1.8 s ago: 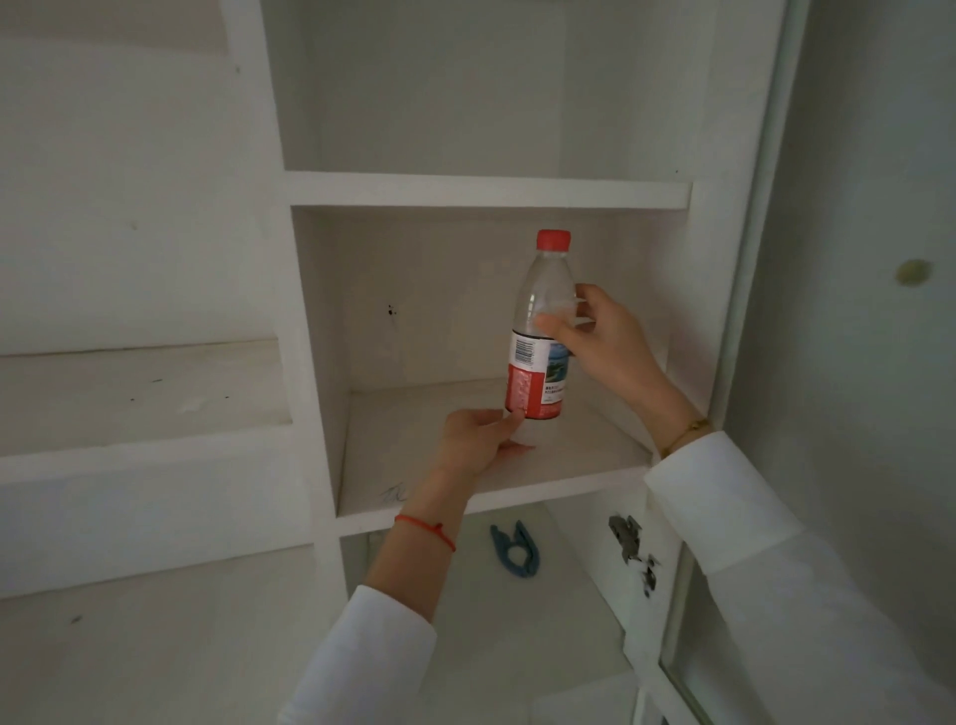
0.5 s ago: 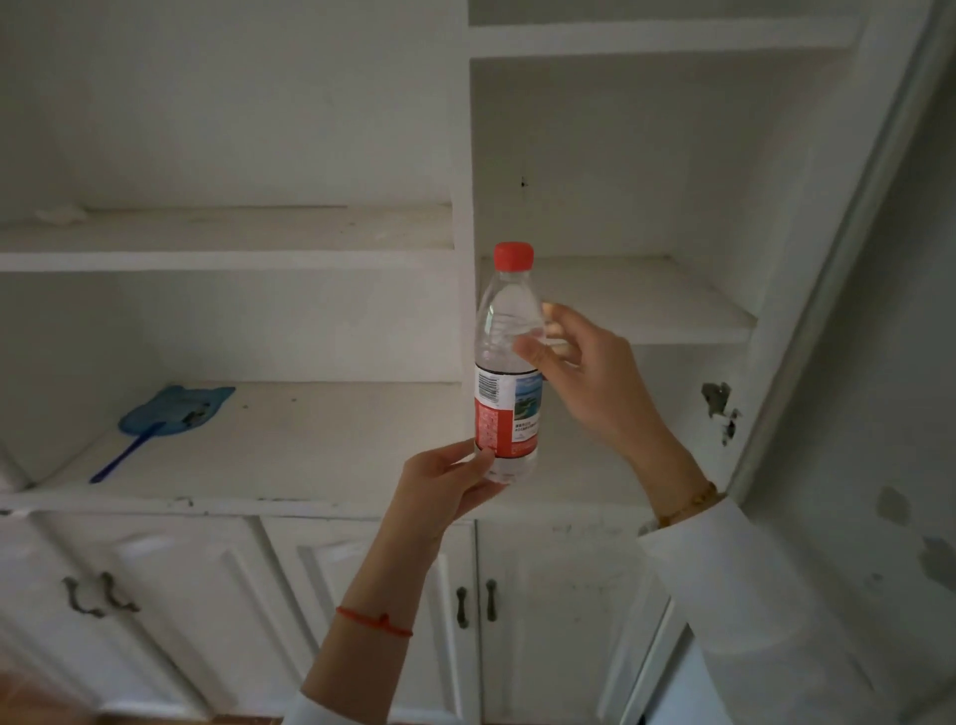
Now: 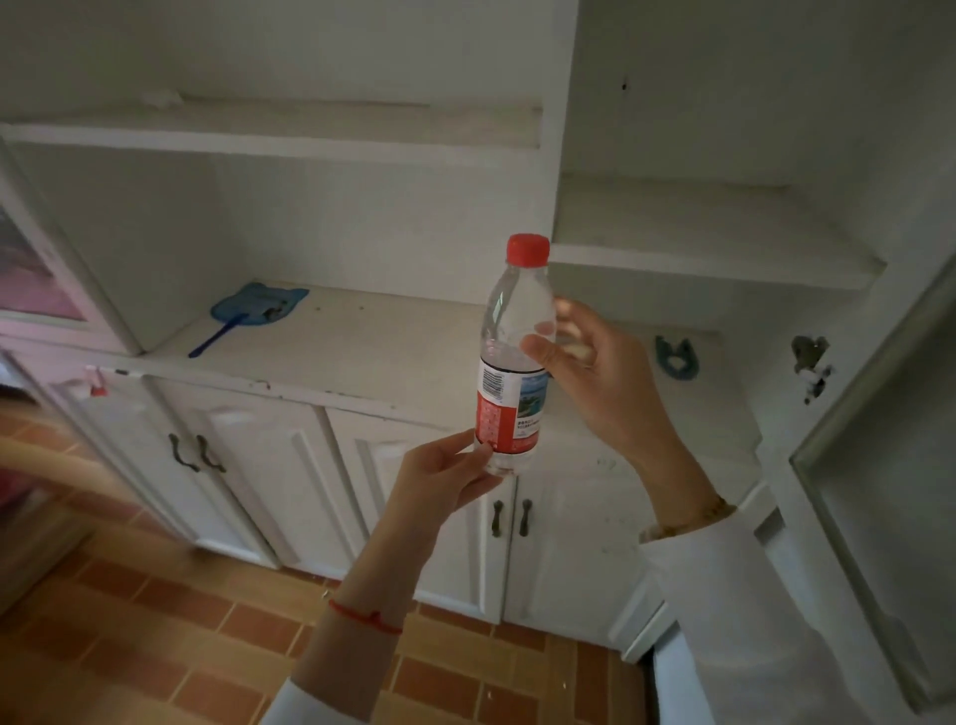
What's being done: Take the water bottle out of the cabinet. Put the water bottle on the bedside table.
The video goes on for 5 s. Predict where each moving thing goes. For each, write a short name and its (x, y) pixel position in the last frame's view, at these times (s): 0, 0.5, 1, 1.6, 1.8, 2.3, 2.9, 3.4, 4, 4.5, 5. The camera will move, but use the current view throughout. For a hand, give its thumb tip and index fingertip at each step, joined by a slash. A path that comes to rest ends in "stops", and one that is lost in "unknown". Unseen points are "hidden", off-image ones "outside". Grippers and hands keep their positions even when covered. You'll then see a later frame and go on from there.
water bottle with red cap: (515, 356) (401, 452) (164, 586) outside outside hidden hidden hidden hidden hidden hidden
left hand: (489, 450)/(495, 433) (395, 556)/(398, 531) (208, 698)/(207, 670) outside outside outside unknown
right hand: (525, 336)/(536, 300) (407, 441)/(416, 389) (149, 583)/(154, 515) outside outside unknown

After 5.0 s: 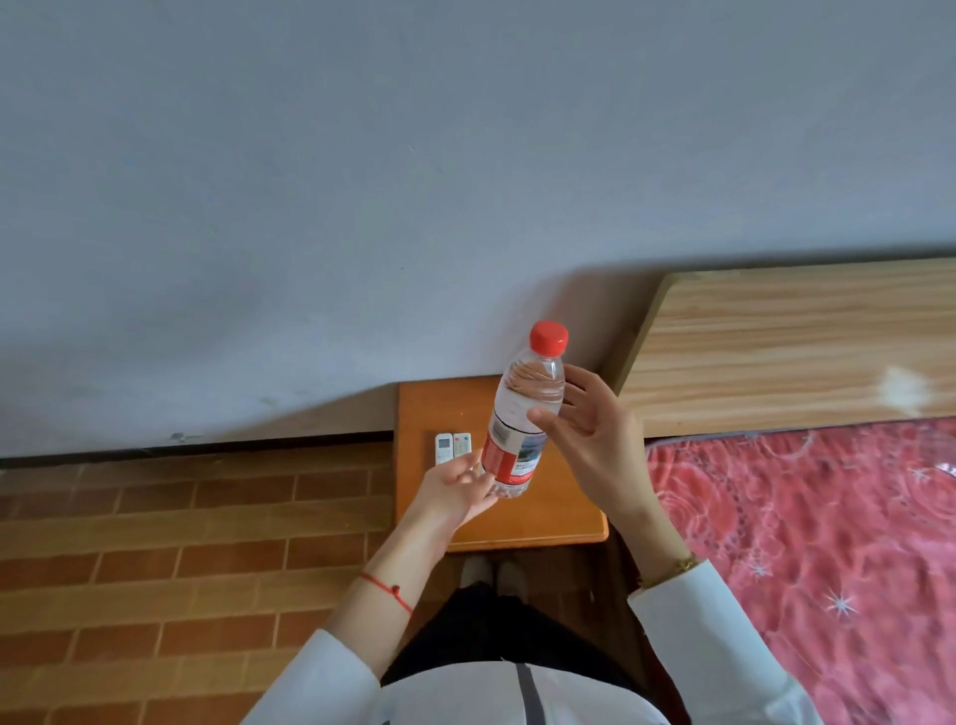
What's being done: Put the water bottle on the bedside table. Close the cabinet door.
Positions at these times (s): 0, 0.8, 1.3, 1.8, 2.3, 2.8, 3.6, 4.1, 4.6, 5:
water bottle with red cap: (524, 411) (513, 405) (505, 426) (502, 436) (503, 446) (503, 446) (503, 446) (503, 446) hidden hidden
left hand: (503, 468)/(484, 452) (500, 438)/(498, 439) (488, 452)/(492, 449) (490, 462)/(487, 452) (463, 472)/(457, 451) (421, 453)/(418, 418) (377, 475)/(368, 432) (201, 645)/(172, 600) outside outside
right hand: (532, 409)/(554, 368) (509, 404)/(525, 380) (503, 429)/(517, 408) (499, 443)/(514, 416) (523, 467)/(535, 436) (540, 442)/(550, 404) (530, 444)/(539, 398) (368, 473)/(355, 426) (106, 672)/(73, 631) outside

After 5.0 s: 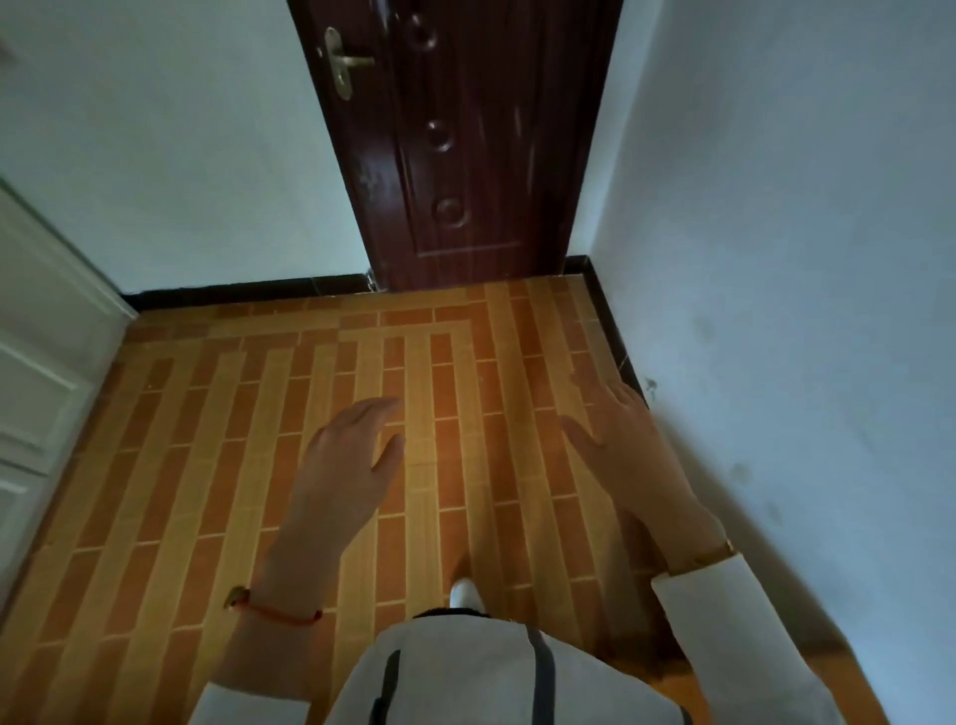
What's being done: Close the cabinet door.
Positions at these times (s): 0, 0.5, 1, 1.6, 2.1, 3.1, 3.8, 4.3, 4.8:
left hand: (401, 434)/(401, 395) (276, 341)/(270, 313) (193, 231)/(179, 214) (115, 186)/(97, 177) outside outside outside outside outside
right hand: (558, 410)/(563, 380) (389, 304)/(392, 273) (290, 180)/(285, 161) (188, 130)/(182, 124) (55, 66)/(56, 66) outside outside outside outside

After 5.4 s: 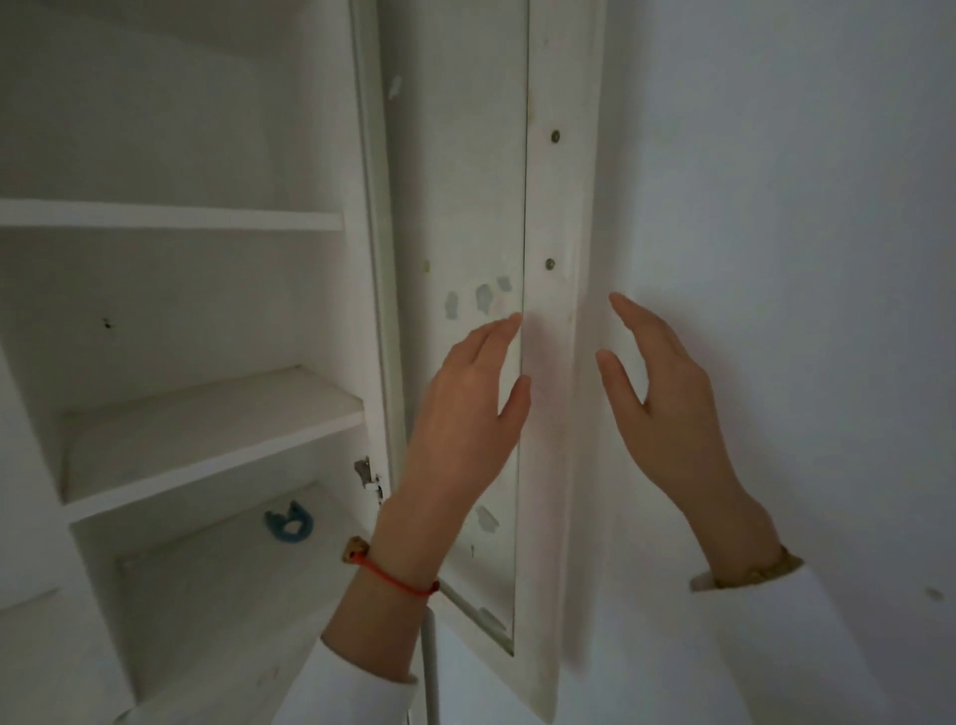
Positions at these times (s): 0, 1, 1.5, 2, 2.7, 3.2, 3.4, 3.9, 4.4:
white glass-paneled cabinet door: (481, 299) (472, 317) (390, 324) (288, 320) (213, 298) (217, 292) (217, 291) (220, 293) (226, 294)
left hand: (524, 372)/(515, 310) (554, 438)/(498, 343) (431, 469)/(380, 379) (271, 496)/(224, 404) (99, 485)/(31, 405) (57, 464)/outside (45, 460)/outside (33, 460)/outside (30, 449)/outside
right hand: (608, 351)/(617, 299) (549, 342)/(565, 282) (413, 367)/(437, 295) (230, 385)/(253, 301) (30, 378)/(57, 274) outside outside outside outside

